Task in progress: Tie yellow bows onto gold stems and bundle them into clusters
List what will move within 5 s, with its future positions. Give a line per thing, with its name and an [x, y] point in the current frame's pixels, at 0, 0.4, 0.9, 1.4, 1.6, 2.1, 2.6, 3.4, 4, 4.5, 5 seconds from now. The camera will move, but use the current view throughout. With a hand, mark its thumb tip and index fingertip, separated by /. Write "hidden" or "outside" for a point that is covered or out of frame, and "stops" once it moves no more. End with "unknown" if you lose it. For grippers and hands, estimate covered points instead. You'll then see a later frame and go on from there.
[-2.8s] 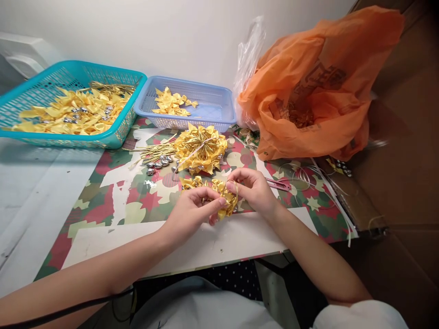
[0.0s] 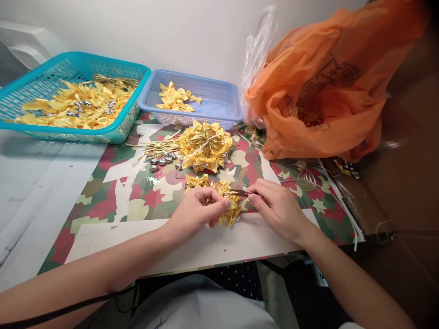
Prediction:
small bunch of yellow bows: [222, 199] [222, 200] [223, 199] [223, 199] [223, 199] [222, 201] [218, 207] [221, 212] [148, 150] [130, 113] [174, 121]
pink thread snips: [244, 194] [243, 194] [245, 192] [244, 194] [250, 189] [279, 181] stops
left hand: [233, 203]/[222, 212] [232, 203]/[221, 212] [233, 204]/[223, 212] [232, 203]/[221, 213] [231, 202]/[221, 212] [232, 199]/[223, 208] [232, 200]/[226, 198] [215, 198]/[215, 181] [124, 138]/[128, 124] [183, 123]/[185, 122] [206, 142]/[208, 143]
right hand: [249, 194]/[246, 200] [247, 193]/[249, 203] [248, 192]/[251, 201] [247, 193]/[249, 203] [255, 188]/[254, 194] [240, 211]/[244, 198] [253, 189]/[256, 200] [219, 143]/[218, 143] [209, 141]/[210, 143] stops

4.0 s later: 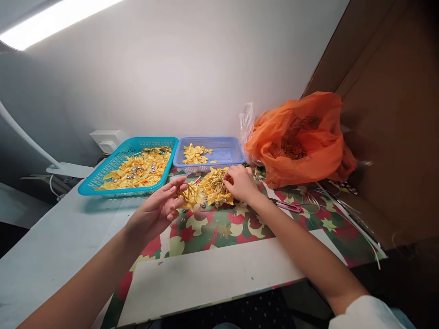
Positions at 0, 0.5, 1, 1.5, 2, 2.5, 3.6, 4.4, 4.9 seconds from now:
small bunch of yellow bows: [191, 195] [178, 173] [200, 171] [199, 172] [200, 172] [200, 171] [201, 172] [194, 173] [200, 179]
left hand: [177, 189]/[181, 181] [209, 173]/[209, 171] [223, 182]/[224, 183] [220, 180]/[220, 183] [220, 182]/[222, 184] [221, 183]/[222, 183] [220, 182]/[218, 185] [217, 176]/[214, 179] [218, 174]/[213, 177]
right hand: [225, 181]/[225, 183] [224, 180]/[226, 182] [225, 178]/[225, 182] [227, 179]/[226, 181] [224, 179]/[223, 180] [224, 179]/[222, 180] [236, 167]/[236, 170] [247, 161]/[248, 168] [226, 175]/[243, 180]

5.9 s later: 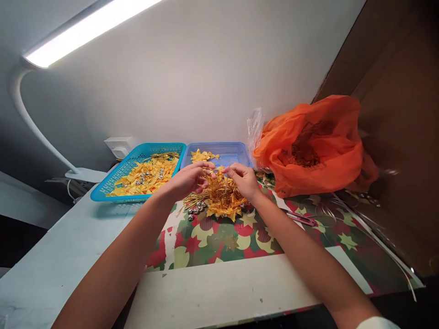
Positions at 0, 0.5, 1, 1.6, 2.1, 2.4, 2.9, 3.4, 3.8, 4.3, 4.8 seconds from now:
small bunch of yellow bows: [213, 186] [209, 178] [206, 176] [205, 180] [206, 185] [205, 189] [204, 192] [200, 198] [196, 202] hidden hidden
large cluster of yellow bows: [226, 199] [225, 200] [224, 201] [224, 201] [224, 202] [223, 203] [223, 203] [224, 203] [223, 203] [219, 203] [217, 203]
left hand: [207, 177]/[214, 168] [201, 172]/[205, 156] [196, 176]/[207, 153] [196, 181]/[210, 158] [200, 187]/[216, 165] [200, 194]/[216, 170] [197, 200]/[213, 175] [193, 205]/[206, 184] [187, 208]/[195, 184] [180, 203]/[180, 188] [196, 206]/[187, 189]
right hand: [223, 168]/[221, 176] [223, 171]/[220, 171] [223, 173]/[221, 179] [222, 175]/[219, 180] [218, 179]/[218, 186] [215, 183]/[215, 190] [214, 186]/[213, 192] [209, 190]/[209, 195] [209, 191]/[209, 197] [211, 188]/[210, 194] [215, 187]/[215, 193]

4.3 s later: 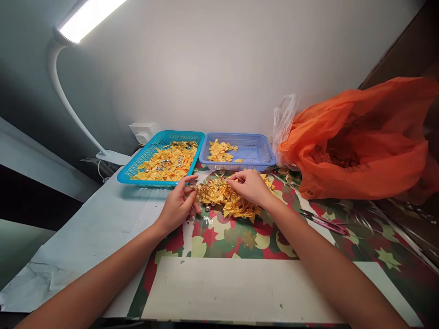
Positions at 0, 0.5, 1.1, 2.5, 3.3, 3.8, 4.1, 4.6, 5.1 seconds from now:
left hand: [199, 192]/[198, 178] [214, 197]/[205, 179] [219, 179]/[214, 176] [223, 179]/[217, 178] [222, 187]/[219, 172] [220, 177]/[223, 162] [225, 178]/[231, 165] [222, 182]/[221, 163] [221, 183]/[222, 166]
right hand: [230, 181]/[228, 187] [234, 180]/[233, 186] [233, 178]/[232, 184] [235, 177]/[232, 183] [236, 181]/[240, 190] [232, 182]/[233, 190] [228, 182]/[228, 192] [227, 184]/[221, 184] [227, 185]/[221, 190]

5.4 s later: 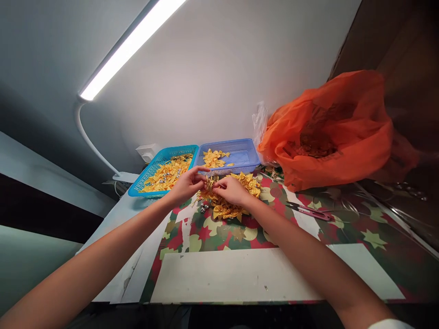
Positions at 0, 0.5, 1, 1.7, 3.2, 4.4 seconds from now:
left hand: [206, 185]/[211, 173] [213, 187]/[212, 176] [210, 180]/[200, 173] [202, 188]/[196, 178] [220, 175]/[216, 178] [217, 186]/[218, 181]
right hand: [214, 190]/[214, 196] [218, 189]/[219, 197] [216, 182]/[218, 189] [221, 173]/[221, 182] [217, 186]/[221, 188] [214, 187]/[218, 190]

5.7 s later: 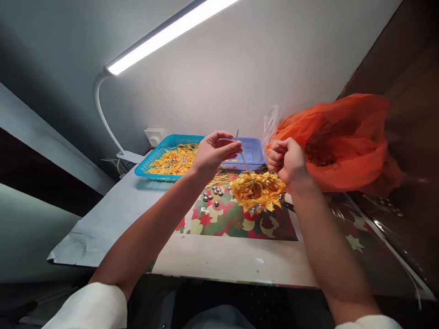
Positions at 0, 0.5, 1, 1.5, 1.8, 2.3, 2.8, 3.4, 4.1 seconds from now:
large cluster of yellow bows: [258, 190] [243, 190] [242, 187] [241, 188] [240, 189] [239, 190] stops
left hand: [244, 143]/[232, 139] [231, 153]/[224, 148] [231, 164]/[226, 164] [241, 162]/[237, 160] [235, 163]/[236, 163] [231, 175]/[227, 178] [230, 201]/[226, 199] [229, 171]/[229, 177] [248, 171]/[249, 180]
right hand: [275, 141]/[285, 150] [231, 177]/[236, 171] [255, 145]/[261, 151] [231, 165]/[235, 165] [230, 164]/[234, 169] [232, 164]/[233, 167] [229, 166]/[231, 170] [245, 160]/[244, 158] [248, 157]/[248, 152]

